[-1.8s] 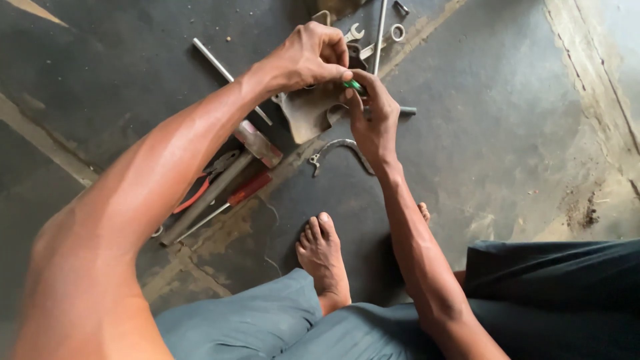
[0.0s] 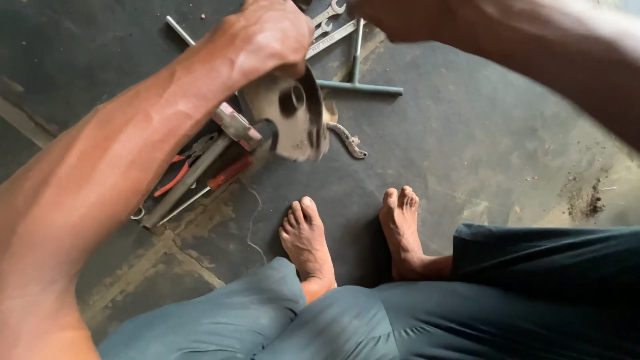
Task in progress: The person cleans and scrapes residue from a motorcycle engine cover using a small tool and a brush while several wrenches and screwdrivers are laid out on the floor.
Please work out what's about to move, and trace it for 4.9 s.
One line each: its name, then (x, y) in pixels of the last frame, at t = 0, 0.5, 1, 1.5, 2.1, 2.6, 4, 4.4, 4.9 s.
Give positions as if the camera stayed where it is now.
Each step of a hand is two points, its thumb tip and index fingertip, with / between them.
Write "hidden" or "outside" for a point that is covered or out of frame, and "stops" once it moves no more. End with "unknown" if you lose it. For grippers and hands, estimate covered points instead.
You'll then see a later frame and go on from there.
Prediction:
grimy metal engine cover: (287, 100) (300, 128) (317, 113) (320, 128) (328, 139) (328, 138) (322, 131) stops
small green scraping tool: hidden (334, 132) (337, 119) (339, 150) (349, 155) (349, 142) (340, 149) (342, 129) (354, 129)
left hand: (282, 62)/(283, 53) (317, 83)/(318, 74) (320, 62)/(328, 61) (327, 77)/(330, 72) (333, 86)/(343, 65) (332, 92)/(342, 66) (327, 88)/(343, 62) (327, 89)/(343, 62) (327, 88)/(340, 67)

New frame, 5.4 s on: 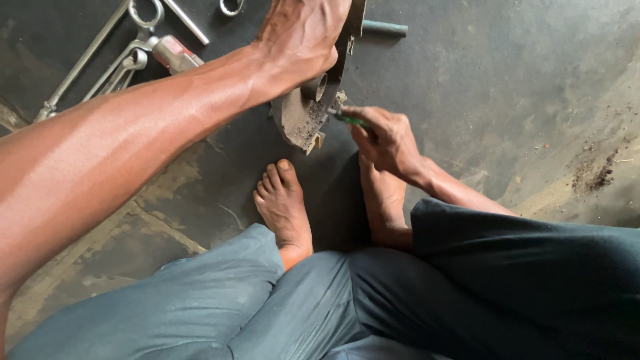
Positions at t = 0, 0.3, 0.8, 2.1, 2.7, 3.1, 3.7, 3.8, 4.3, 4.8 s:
grimy metal engine cover: (312, 86) (311, 83) (318, 70) (314, 62) (315, 64) (311, 62) (312, 58) (308, 55) stops
small green scraping tool: (347, 119) (342, 126) (354, 112) (334, 108) (343, 75) (339, 80) (339, 84) (328, 100) (322, 103) (340, 84)
left hand: (317, 25)/(332, 9) (318, 23)/outside (311, 9)/outside (306, 1)/outside (304, 5)/outside outside (299, 1)/outside outside outside outside
right hand: (349, 131)/(342, 113) (345, 135)/(338, 117) (358, 120)/(349, 101) (349, 110)/(336, 96) (347, 86)/(332, 74) (344, 88)/(331, 74) (346, 90)/(333, 77) (344, 96)/(331, 83) (337, 98)/(330, 82) (336, 99)/(331, 80)

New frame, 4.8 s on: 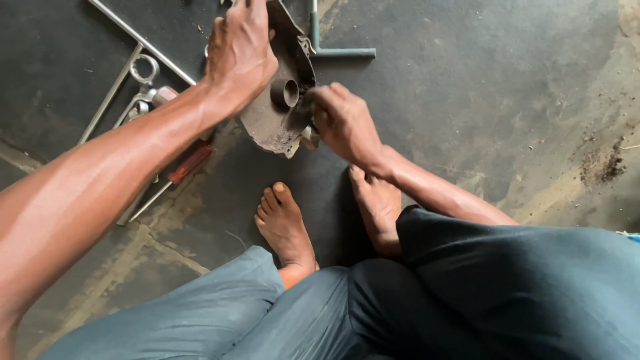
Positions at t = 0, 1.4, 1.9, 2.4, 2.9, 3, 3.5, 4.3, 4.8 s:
small green scraping tool: (311, 105) (294, 124) (318, 105) (302, 118) (295, 125) (305, 113) (299, 113) (302, 117) (296, 108)
left hand: (251, 28)/outside (258, 37)/(259, 24) (260, 39)/(259, 29) (257, 40)/(259, 34) (255, 39)/(257, 35) (251, 42)/(257, 36) (250, 42)/(254, 39) (254, 42)/(256, 41) (260, 41)/(260, 41)
right hand: (311, 119)/(301, 102) (297, 125)/(291, 115) (313, 122)/(305, 108) (300, 125)/(297, 113) (299, 126)/(296, 114) (303, 122)/(300, 111) (299, 126)/(296, 113) (301, 124)/(299, 111) (291, 109)/(291, 98)

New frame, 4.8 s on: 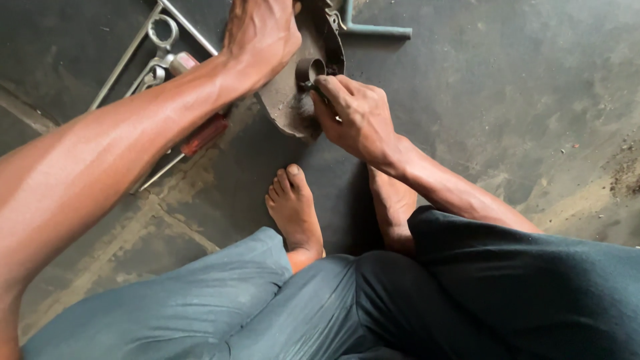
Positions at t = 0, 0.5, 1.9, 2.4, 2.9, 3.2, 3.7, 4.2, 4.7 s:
small green scraping tool: (320, 93) (312, 92) (312, 80) (309, 77) (302, 106) (297, 101) (298, 64) (294, 92) (302, 72)
left hand: (285, 16)/(285, 16) (276, 12)/(280, 14) (285, 14)/outside (276, 6)/outside (275, 8)/outside (275, 11)/outside (284, 14)/outside (275, 7)/outside (282, 5)/outside
right hand: (315, 93)/(316, 81) (312, 96)/(308, 82) (312, 89)/(313, 81) (310, 88)/(315, 82) (309, 100)/(306, 85) (303, 100)/(298, 82) (302, 88)/(296, 70) (300, 94)/(289, 67) (302, 89)/(298, 67)

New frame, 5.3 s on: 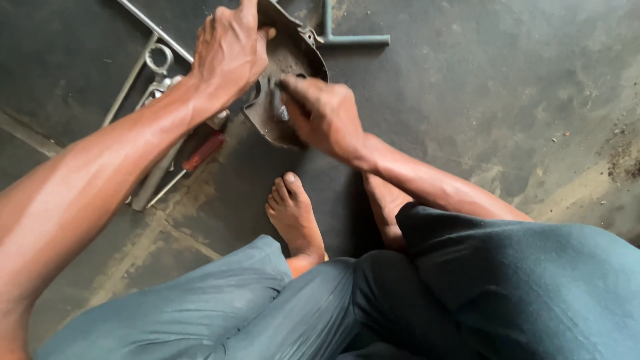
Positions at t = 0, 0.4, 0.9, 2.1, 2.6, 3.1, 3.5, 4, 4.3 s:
small green scraping tool: (281, 90) (268, 111) (271, 75) (277, 104) (278, 96) (274, 127) (273, 115) (270, 123) (271, 118)
left hand: (262, 28)/outside (254, 23)/outside (255, 27)/outside (266, 30)/(258, 13) (266, 28)/outside (258, 34)/(254, 13) (257, 33)/(256, 16) (262, 27)/(260, 12) (265, 28)/(262, 0)
right hand: (284, 110)/(277, 91) (280, 118)/(266, 93) (281, 92)/(266, 64) (292, 108)/(278, 81) (292, 108)/(280, 78) (287, 135)/(269, 112) (282, 127)/(267, 104) stops

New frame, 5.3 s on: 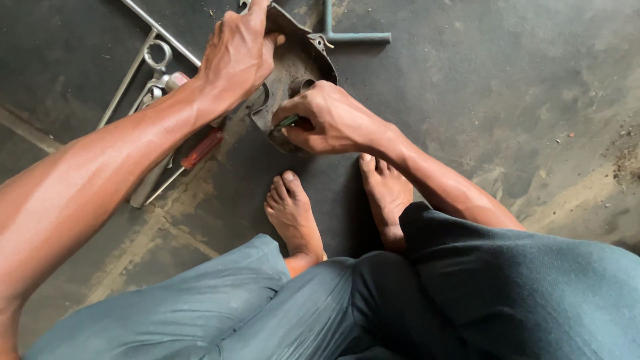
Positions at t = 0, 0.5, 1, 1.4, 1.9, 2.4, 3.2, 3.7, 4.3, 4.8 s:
small green scraping tool: (287, 122) (274, 113) (279, 107) (266, 116) (281, 108) (269, 116) (276, 132) (272, 120) (267, 124) (275, 129)
left hand: (267, 32)/outside (262, 32)/outside (264, 34)/(263, 8) (260, 32)/(259, 17) (262, 37)/(262, 23) (272, 38)/(270, 30) (265, 38)/(268, 32) (258, 40)/(259, 26) (257, 35)/(258, 10) (261, 34)/(259, 16)
right hand: (287, 130)/(271, 115) (280, 127)/(261, 110) (283, 121)/(269, 98) (273, 127)/(262, 107) (281, 116)/(272, 100) (263, 127)/(258, 114) (270, 140)/(267, 131) (270, 133)/(260, 119) (265, 132)/(252, 117) (275, 134)/(260, 120)

